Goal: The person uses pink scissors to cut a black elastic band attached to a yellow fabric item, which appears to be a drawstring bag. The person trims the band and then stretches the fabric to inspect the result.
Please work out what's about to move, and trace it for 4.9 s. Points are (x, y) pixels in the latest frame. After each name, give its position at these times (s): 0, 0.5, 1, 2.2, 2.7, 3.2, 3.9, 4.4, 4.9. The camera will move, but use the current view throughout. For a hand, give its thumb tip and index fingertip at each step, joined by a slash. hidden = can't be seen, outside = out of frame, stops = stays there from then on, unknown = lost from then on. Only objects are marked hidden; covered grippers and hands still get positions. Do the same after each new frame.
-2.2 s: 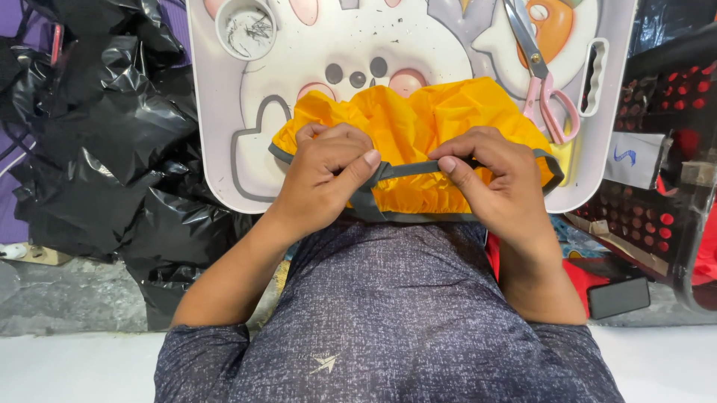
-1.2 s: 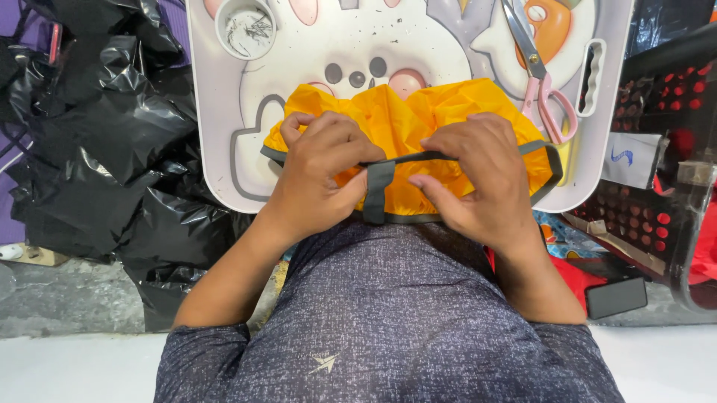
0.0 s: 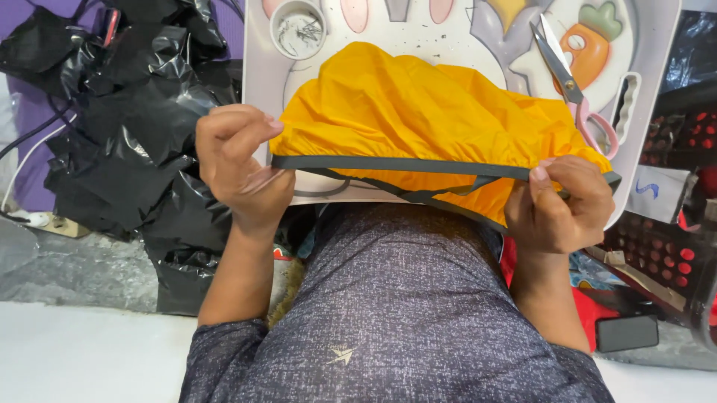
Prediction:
yellow fabric cover with dark elastic trim: (431, 129) (401, 123) (428, 88) (478, 34) (470, 113) (472, 175) (495, 78) (470, 78) (453, 76)
left hand: (269, 132)/(275, 125) (279, 121)/(282, 72) (264, 71)/(257, 45) (162, 26)/outside (213, 128)/(274, 104) (204, 160)/(261, 139) (298, 182)/(298, 109) (420, 147)/(426, 129) (403, 143)/(408, 127)
right hand: (547, 170)/(535, 177) (529, 141)/(528, 126) (616, 164)/(601, 139) unknown

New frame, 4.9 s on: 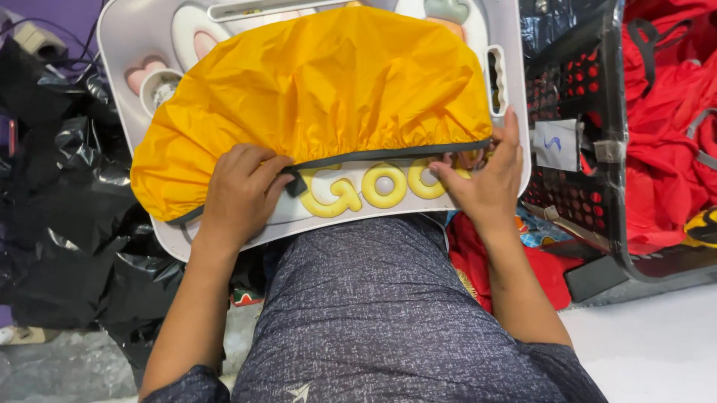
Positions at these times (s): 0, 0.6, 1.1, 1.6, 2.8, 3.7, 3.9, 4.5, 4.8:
yellow fabric cover with dark elastic trim: (314, 101) (303, 105) (294, 97) (294, 93) (292, 98) (259, 106) (257, 103) (253, 109) (252, 109)
pink-handled scissors: (470, 158) (486, 154) (493, 132) stops
left hand: (292, 175)/(288, 160) (263, 161)/(270, 154) (250, 148)/(258, 132) (248, 143)/(261, 131) (273, 158)/(270, 145) (241, 173)/(240, 158) (246, 171)/(244, 156) (329, 170)/(351, 165) (334, 188)/(352, 167)
right hand: (428, 166)/(514, 109) (454, 181)/(484, 145) (281, 176)/(271, 169) (294, 156)/(296, 152) (286, 181)/(282, 163) (424, 154)/(423, 159) (419, 159)/(416, 161) (439, 111)/(447, 102) (403, 56)/(413, 55)

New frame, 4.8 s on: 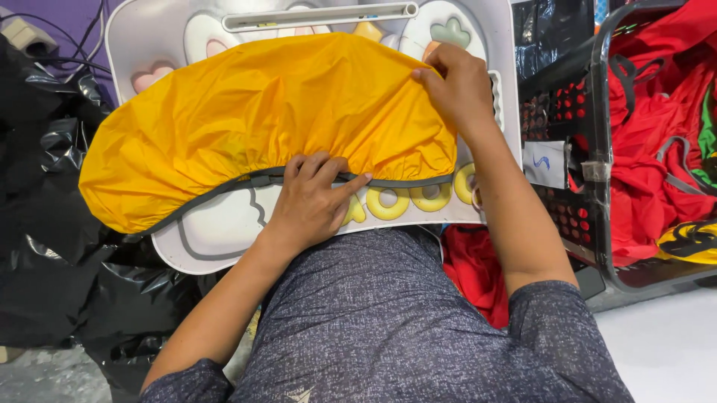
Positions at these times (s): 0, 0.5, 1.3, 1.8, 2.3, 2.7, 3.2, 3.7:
yellow fabric cover with dark elastic trim: (271, 118) (273, 113) (297, 118) (309, 109) (314, 101) (321, 91) (329, 87) (329, 82)
left hand: (349, 197)/(368, 177) (373, 220)/(388, 171) (275, 43)/(268, 40) (362, 36)/(349, 34) (315, 4)/(282, 11) (243, 65)/(221, 54) (217, 73)/(191, 90) (184, 162)/(178, 159)
right hand: (417, 74)/(427, 75) (389, 83)/(377, 63) (327, 200)/(314, 159) (332, 204)/(317, 161) (346, 180)/(325, 153) (335, 170)/(315, 152) (346, 167)/(330, 148) (314, 194)/(298, 159)

